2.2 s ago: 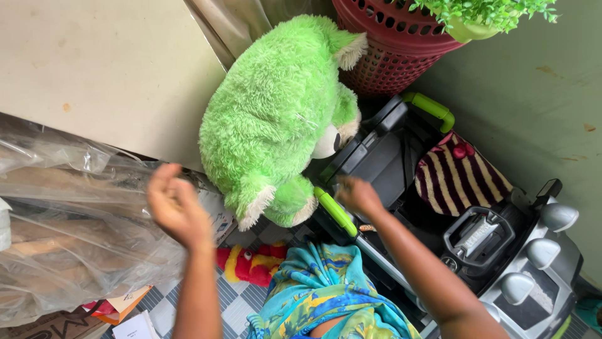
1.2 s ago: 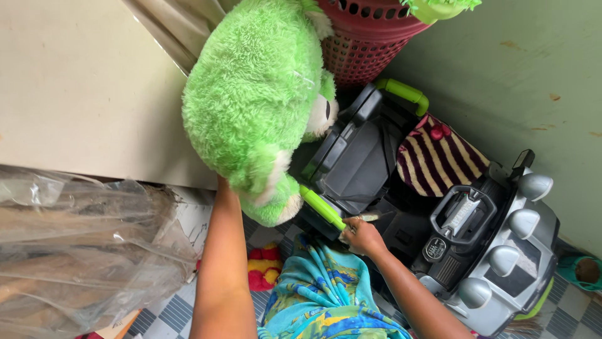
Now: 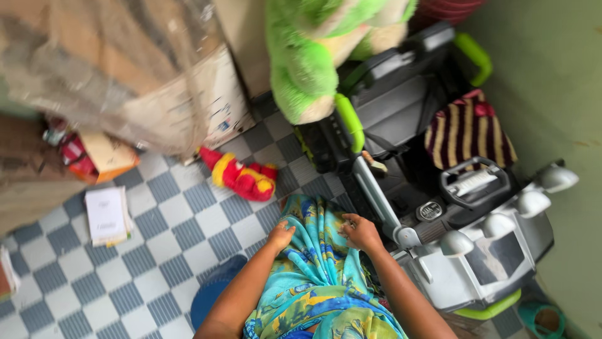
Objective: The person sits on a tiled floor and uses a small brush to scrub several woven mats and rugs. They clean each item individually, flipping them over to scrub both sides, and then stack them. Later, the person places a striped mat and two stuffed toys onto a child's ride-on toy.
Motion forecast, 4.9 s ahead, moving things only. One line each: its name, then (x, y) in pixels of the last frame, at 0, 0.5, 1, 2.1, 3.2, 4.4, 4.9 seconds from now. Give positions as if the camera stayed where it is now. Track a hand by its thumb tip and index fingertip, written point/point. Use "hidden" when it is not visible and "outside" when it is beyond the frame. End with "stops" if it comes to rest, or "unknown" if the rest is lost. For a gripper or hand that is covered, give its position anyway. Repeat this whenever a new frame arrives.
large green plush teddy bear: (325, 33) (325, 33) (325, 33) (325, 33) (325, 33) outside outside
red and yellow plush toy with pointed hat: (241, 176) (241, 176) (241, 176) (263, 212) (343, 122) (396, 110) (364, 99)
small crumpled beige rag: (347, 229) (289, 255) (232, 218) hidden (365, 164) hidden hidden
left hand: (296, 224)/(287, 217) (270, 249)/(267, 245) (224, 221)/(224, 218) (219, 219)/(214, 221) (317, 124)/(315, 98) (349, 31)/(358, 9) (328, 32)/(335, 13)
right hand: (345, 225)/(344, 215) (285, 257)/(285, 244) (231, 219)/(233, 209) (250, 204)/(251, 202) (360, 167)/(382, 135) (382, 84)/(392, 77) (356, 67)/(369, 58)

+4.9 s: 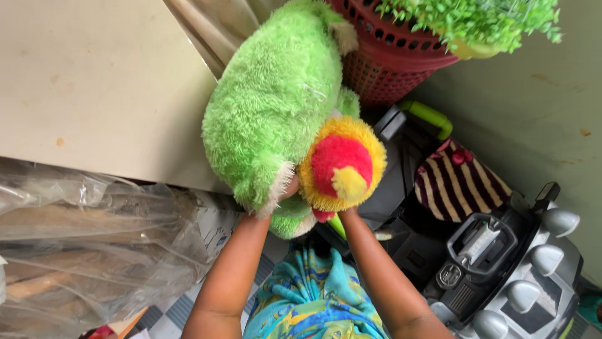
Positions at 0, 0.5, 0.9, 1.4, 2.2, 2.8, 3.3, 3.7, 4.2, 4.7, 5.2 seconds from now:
large green plush teddy bear: (275, 111) (277, 115) (269, 114) (273, 106) (262, 108) (263, 120) (258, 130) stops
red and yellow plush toy with pointed hat: (340, 171) (345, 169) (340, 178) (343, 174) (346, 153) (346, 146) (341, 139) (341, 137) (335, 137) (331, 123) (331, 123)
small crumpled beige rag: hidden hidden hidden hidden hidden hidden hidden hidden (360, 204) (395, 296) outside
left hand: (289, 167)/(288, 147) (298, 164)/(297, 149) (302, 176)/(302, 162) (294, 150)/(291, 133) (312, 167)/(304, 133) (325, 142)/(326, 126) (331, 194)/(336, 176) (321, 182)/(321, 170) (326, 207)/(328, 197) outside (304, 243)/(292, 256)
right hand: (326, 183)/(334, 168) (328, 194)/(333, 178) (339, 203)/(349, 181) (341, 192)/(357, 171) (348, 165)/(365, 148) (348, 142)/(358, 130) (342, 137)/(358, 122) (342, 145)/(357, 120) (348, 207)/(374, 175) (385, 288)/(401, 272) outside

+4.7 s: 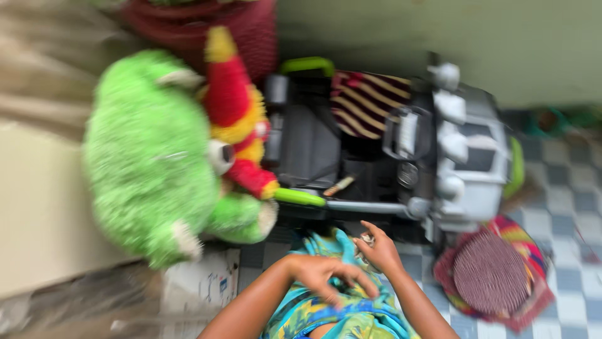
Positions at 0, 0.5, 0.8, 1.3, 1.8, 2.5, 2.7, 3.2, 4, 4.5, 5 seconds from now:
round maroon and white braided mat: (491, 273) (491, 273) (491, 273) (491, 273) (491, 273) (491, 273) (491, 273) (467, 266) (479, 272) (511, 299) (528, 310)
small crumpled beige rag: (365, 242) (404, 298) (425, 336) outside outside (494, 314) (472, 307) (467, 304) (470, 307) outside outside
left hand: (340, 307)/(367, 292) (240, 260)/(241, 274) (354, 293)/(357, 288) outside outside (488, 301)/(483, 295) (458, 277)/(455, 271) (436, 250)/(437, 237) (450, 254)/(446, 245) (482, 261)/(476, 250) (490, 261)/(481, 248)
right hand: (353, 240)/(361, 219) (395, 293)/(405, 278) (420, 325)/(431, 313) outside outside (496, 310)/(497, 311) (474, 301)/(476, 306) (460, 301)/(467, 303) (476, 300)/(475, 306) outside outside

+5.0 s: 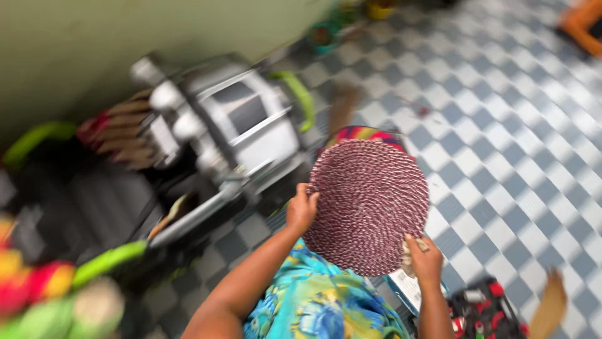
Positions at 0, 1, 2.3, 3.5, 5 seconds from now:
round maroon and white braided mat: (367, 207) (224, 248) (116, 107) (130, 105) (113, 124)
small crumpled beige rag: (407, 256) (282, 241) (154, 86) hidden (199, 197)
left hand: (316, 193)/(306, 187) (202, 272)/(186, 270) (97, 134)/(83, 132) (123, 139)/(109, 121) (210, 220)/(205, 208)
right hand: (408, 236)/(409, 242) (268, 235)/(276, 225) (151, 83)/(149, 77) (172, 102)/(154, 83) (196, 204)/(199, 191)

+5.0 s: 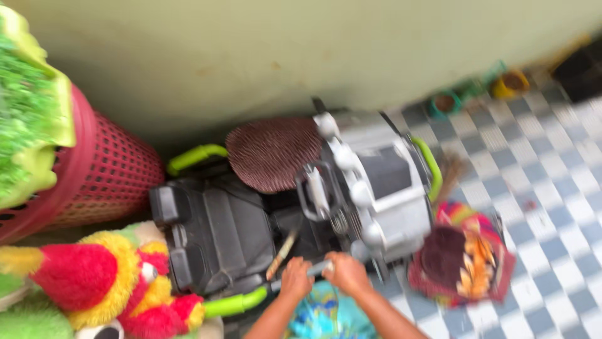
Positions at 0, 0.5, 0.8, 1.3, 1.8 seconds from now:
small crumpled beige rag: (327, 267) (367, 317) outside outside outside
left hand: (312, 282)/(309, 266) (327, 307)/(329, 290) (355, 330)/(362, 321) outside (444, 338)/(444, 327)
right hand: (324, 274)/(328, 260) (359, 321)/(367, 307) outside outside outside

